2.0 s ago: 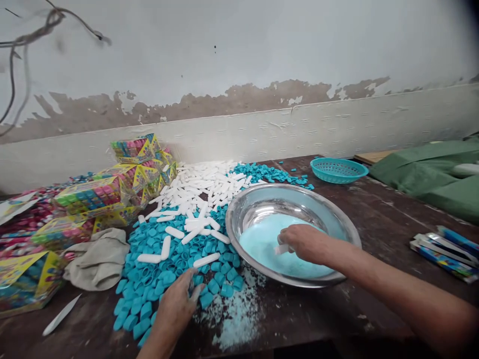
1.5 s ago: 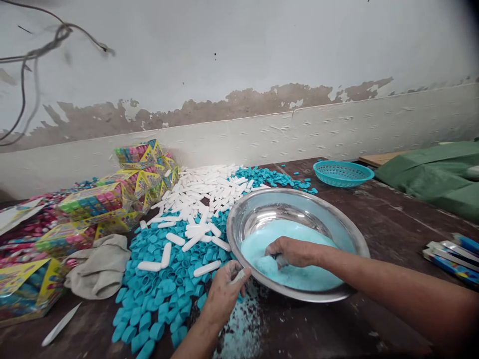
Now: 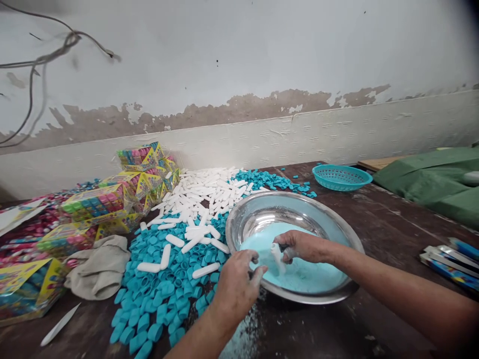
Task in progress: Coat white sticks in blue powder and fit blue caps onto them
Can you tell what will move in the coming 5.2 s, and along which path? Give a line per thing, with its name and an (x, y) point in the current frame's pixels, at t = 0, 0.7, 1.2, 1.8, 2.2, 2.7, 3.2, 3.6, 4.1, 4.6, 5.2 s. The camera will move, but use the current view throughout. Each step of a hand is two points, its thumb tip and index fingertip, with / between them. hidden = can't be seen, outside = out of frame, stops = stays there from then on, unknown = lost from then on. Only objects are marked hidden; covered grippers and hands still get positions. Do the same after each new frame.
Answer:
white plastic stick: (278, 257) (277, 250) (271, 243) (166, 312) (162, 328) (174, 331) (201, 328) (209, 338) (214, 352) (221, 349) (177, 353)
blue plastic cap: hidden hidden hidden hidden hidden (203, 302) (212, 310) (215, 321) (223, 339) (226, 343) (188, 334)
left hand: (263, 267)/(260, 262) (280, 254)/(281, 257) (275, 238)/(272, 245) (173, 308)/(180, 310) (169, 327)/(174, 328) (180, 329)/(188, 330) (207, 336)/(211, 335) (212, 355)/outside outside/(219, 358) outside/(222, 349) (189, 347)/(182, 350)
right hand: (286, 261)/(283, 262) (299, 267)/(280, 257) (275, 249)/(273, 254) (229, 309)/(227, 321) (208, 298)/(201, 298) (209, 308)/(200, 300) (215, 310)/(212, 312) (214, 317)/(214, 322) (221, 342)/(228, 343) (222, 346)/(231, 342) (238, 304)/(232, 307)

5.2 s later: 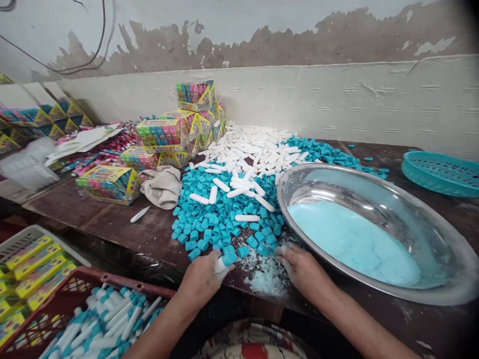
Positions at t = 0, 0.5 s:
right hand: (279, 255)/(271, 255) (265, 257)/(261, 252)

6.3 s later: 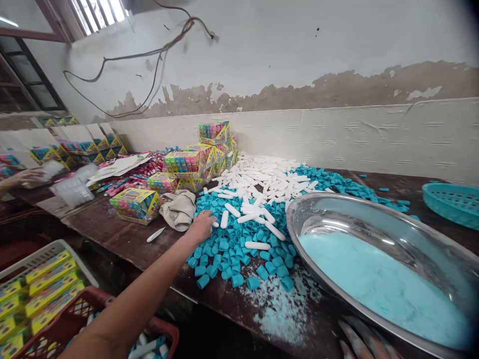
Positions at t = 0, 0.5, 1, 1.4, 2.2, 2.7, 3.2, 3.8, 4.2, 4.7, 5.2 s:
white plastic stick: (213, 222) (222, 230) (266, 265) (336, 321) (349, 278) (352, 273) (344, 274) (342, 274) (353, 262) (356, 255) (346, 269)
left hand: (211, 225)/(219, 222) (231, 231)/(228, 231) (309, 356)/outside (348, 339)/(348, 344) (324, 264)/(313, 269) (321, 264)/(311, 270) (321, 263)/(311, 269) (314, 262)/(301, 273) (356, 267)/(352, 264) (361, 254)/(353, 259) (350, 272)/(357, 269)

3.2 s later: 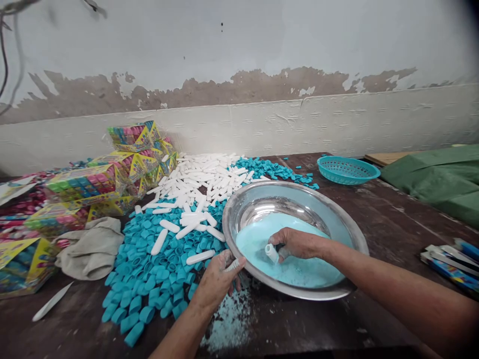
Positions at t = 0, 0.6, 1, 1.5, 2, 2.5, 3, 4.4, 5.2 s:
white plastic stick: (272, 253) (271, 254) (274, 243) (276, 236) (266, 255) (187, 276) (151, 319) (132, 335) (143, 340)
left hand: (248, 257)/(245, 263) (243, 258)/(235, 273) (274, 249)/(272, 247) (277, 234)/(274, 240) (268, 257)/(273, 252) (187, 276)/(191, 268) (153, 308)/(159, 304) (133, 323)/(142, 317) (144, 329)/(154, 324)
right hand: (279, 256)/(274, 260) (281, 257)/(275, 263) (281, 251)/(276, 253) (299, 251)/(273, 240) (293, 252)/(290, 254) (280, 314)/(259, 299) (208, 283)/(206, 285) (189, 303)/(185, 304) (181, 304)/(177, 301)

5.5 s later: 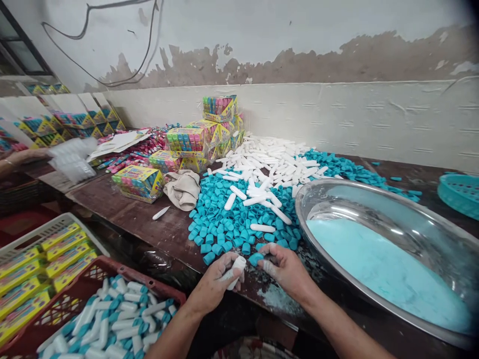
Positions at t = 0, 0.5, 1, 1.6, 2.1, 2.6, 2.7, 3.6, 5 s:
white plastic stick: (236, 271) (196, 255) (211, 253) (236, 269) (208, 259) (211, 262) (210, 261) (219, 266) (215, 254)
left hand: (243, 267)/(245, 269) (200, 245)/(202, 245) (215, 243)/(217, 245) (241, 259)/(244, 257) (212, 250)/(216, 249) (215, 253)/(219, 252) (214, 252)/(219, 251) (224, 255)/(227, 254) (218, 244)/(221, 242)
right hand: (260, 262)/(259, 259) (241, 249)/(235, 249) (238, 252)/(237, 247) (254, 270)/(245, 264) (253, 249)/(251, 249) (241, 261)/(238, 257) (242, 262)/(240, 258) (271, 255)/(265, 243) (250, 234)/(245, 233)

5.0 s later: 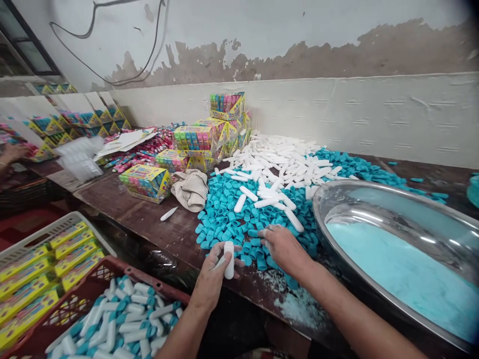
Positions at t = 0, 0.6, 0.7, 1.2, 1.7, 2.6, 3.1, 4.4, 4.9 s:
white plastic stick: (229, 259) (229, 266) (234, 266) (228, 268) (230, 270) (260, 287) (271, 292) (232, 262) (249, 275)
blue plastic cap: hidden hidden hidden hidden hidden (273, 284) (283, 288) (237, 250) (256, 265)
left hand: (232, 250)/(234, 247) (233, 256)/(235, 256) (237, 258)/(240, 256) (232, 258)/(234, 259) (234, 260)/(237, 262) (271, 298)/(264, 300) (283, 300)/(279, 306) (250, 267)/(246, 269) (270, 288)/(266, 280)
right hand: (264, 238)/(258, 237) (261, 239)/(254, 232) (264, 244)/(256, 238) (271, 240)/(264, 238) (256, 257)/(256, 246) (275, 284)/(275, 287) (285, 292)/(288, 292) (253, 266)/(245, 263) (281, 271)/(279, 270)

